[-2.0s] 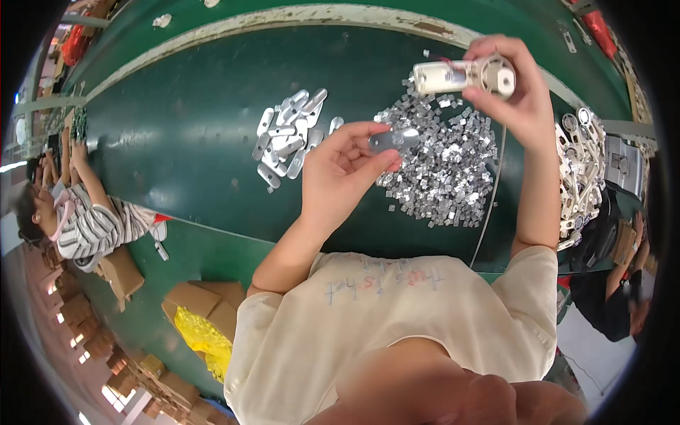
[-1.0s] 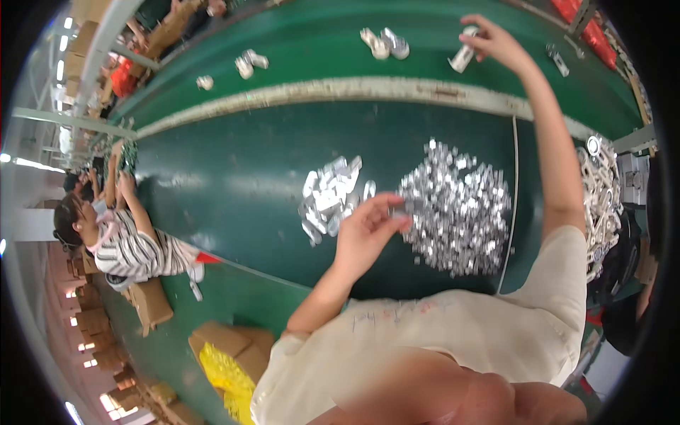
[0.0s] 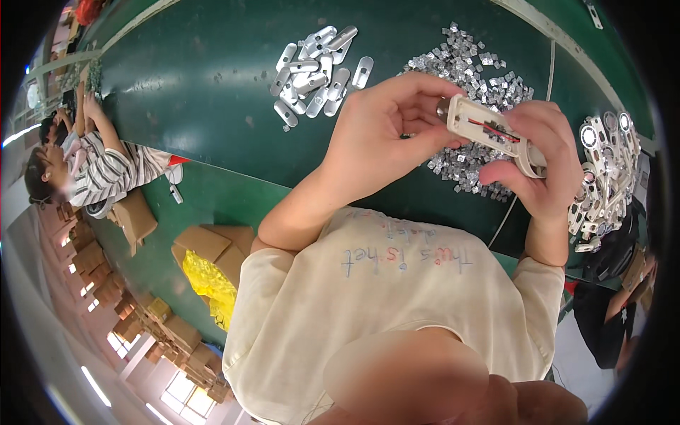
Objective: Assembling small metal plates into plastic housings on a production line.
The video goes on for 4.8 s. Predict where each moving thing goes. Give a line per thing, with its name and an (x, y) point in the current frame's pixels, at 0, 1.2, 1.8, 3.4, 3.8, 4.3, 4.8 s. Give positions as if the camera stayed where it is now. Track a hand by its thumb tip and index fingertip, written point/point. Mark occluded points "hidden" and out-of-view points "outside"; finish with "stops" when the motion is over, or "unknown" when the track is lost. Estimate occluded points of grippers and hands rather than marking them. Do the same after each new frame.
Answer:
white plastic fan housing: (494, 135) (483, 123) hidden outside stops
left hand: (451, 132)/(459, 94) (443, 112)/(448, 93) (352, 34)/(337, 22) unknown
right hand: (481, 163)/(513, 121) (476, 127)/(497, 111) outside unknown

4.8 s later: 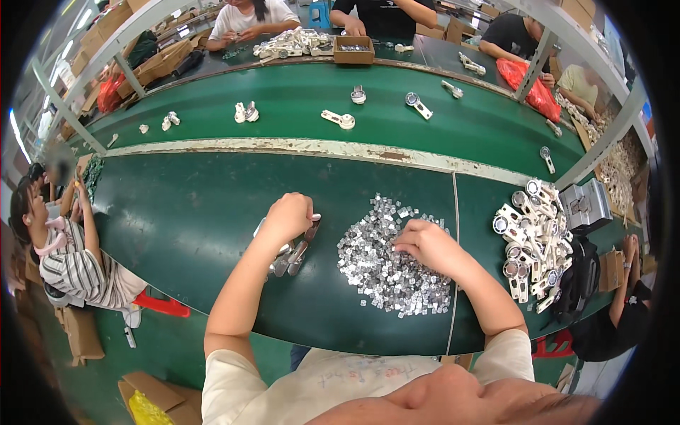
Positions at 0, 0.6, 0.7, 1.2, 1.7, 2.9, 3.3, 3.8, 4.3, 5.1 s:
white plastic fan housing: (419, 105) (419, 105) (419, 105) (419, 105) (419, 105) (374, 131) (412, 225) (386, 245) (388, 248) (386, 131)
oval silver plate: (312, 218) (349, 211) (360, 219) (374, 241) (377, 244) (347, 216) (377, 237) (387, 247) hidden hidden
small square silver piece: hidden (392, 228) (392, 231) (389, 244) hidden hidden hidden hidden hidden hidden
left hand: (308, 222)/(306, 219) (345, 215)/(345, 203) (356, 231)/(356, 211) (367, 246)/(372, 234) (373, 252)/(378, 237) (345, 226)/(345, 211) (373, 248)/(375, 225) (371, 261)/(377, 233) (371, 249)/(371, 238) (319, 237)/(321, 229)
right hand: (402, 250)/(398, 247) (398, 233)/(393, 222) (398, 240)/(394, 225) (396, 251)/(392, 235) (389, 254)/(393, 237) (389, 116)/(385, 114) (416, 241)/(425, 206) (393, 260)/(396, 236) (389, 262)/(393, 241) (392, 197)/(394, 187)

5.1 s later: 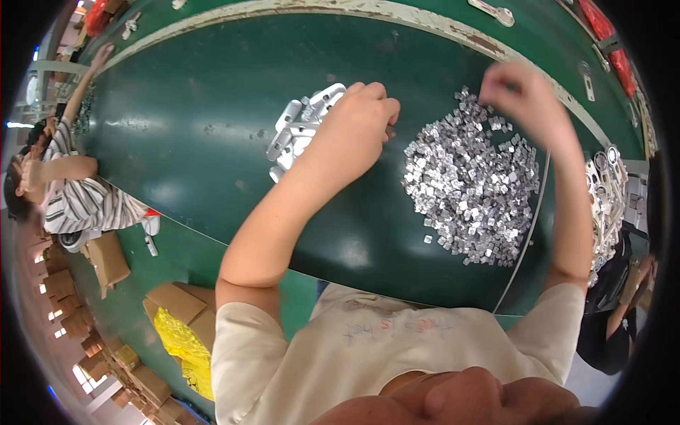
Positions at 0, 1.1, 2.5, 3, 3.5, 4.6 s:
white plastic fan housing: (588, 82) (588, 82) (588, 82) (553, 54) (528, 173) (497, 180)
oval silver plate: hidden (481, 160) (481, 167) (475, 148) (476, 161) hidden
small square silver piece: hidden (509, 181) (480, 171) (473, 151) hidden hidden
left hand: (380, 130)/(386, 119) (464, 157)/(468, 145) (466, 186)/(472, 154) (464, 164)/(467, 135) (477, 179)/(482, 147) (463, 168)/(463, 151)
right hand: (487, 98)/(489, 85) (514, 187)/(507, 160) (494, 219)/(522, 182) (541, 43)/(550, 29) (514, 205)/(548, 157) (485, 189)/(504, 171)

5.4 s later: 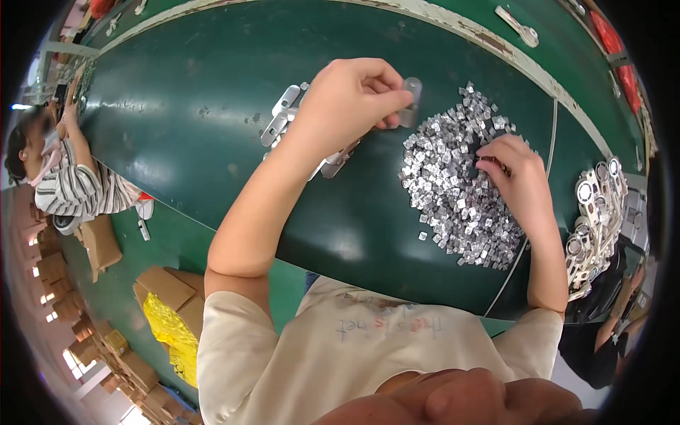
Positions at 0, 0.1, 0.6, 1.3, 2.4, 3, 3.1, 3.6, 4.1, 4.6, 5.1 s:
white plastic fan housing: hidden hidden hidden hidden outside (603, 204) (603, 204) (603, 204) hidden hidden hidden
white plastic fan housing: hidden hidden hidden hidden hidden (593, 95) (593, 95) (615, 172) (488, 85) stops
white plastic fan housing: hidden hidden hidden hidden hidden hidden hidden hidden (593, 185) (533, 177) (505, 188)
oval silver plate: (409, 102) (445, 123) (479, 151) (487, 172) (450, 124) (471, 142) (462, 144) (467, 157) (474, 163) (481, 164) (502, 183)
small square silver piece: hidden hidden (506, 172) hidden (455, 130) (467, 142) (458, 144) (460, 157) (468, 162) hidden hidden
left hand: (400, 100)/(392, 97) (438, 120)/(439, 103) (460, 156)/(463, 131) (471, 188)/(475, 155) (450, 145)/(444, 123) (449, 146)/(447, 126) (447, 149)/(445, 129) (447, 166)/(449, 140) (455, 171)/(459, 144) (468, 180)/(474, 147) (469, 193)/(475, 160)
right hand: (484, 168)/(487, 153) (493, 162)/(492, 151) (511, 178)/(504, 149) (494, 213)/(502, 176) outside (606, 138)/(606, 136) (594, 148)/(594, 146) (586, 165)/(592, 149) (596, 174)/(603, 158) (544, 202)/(564, 157) (511, 203)/(533, 170)

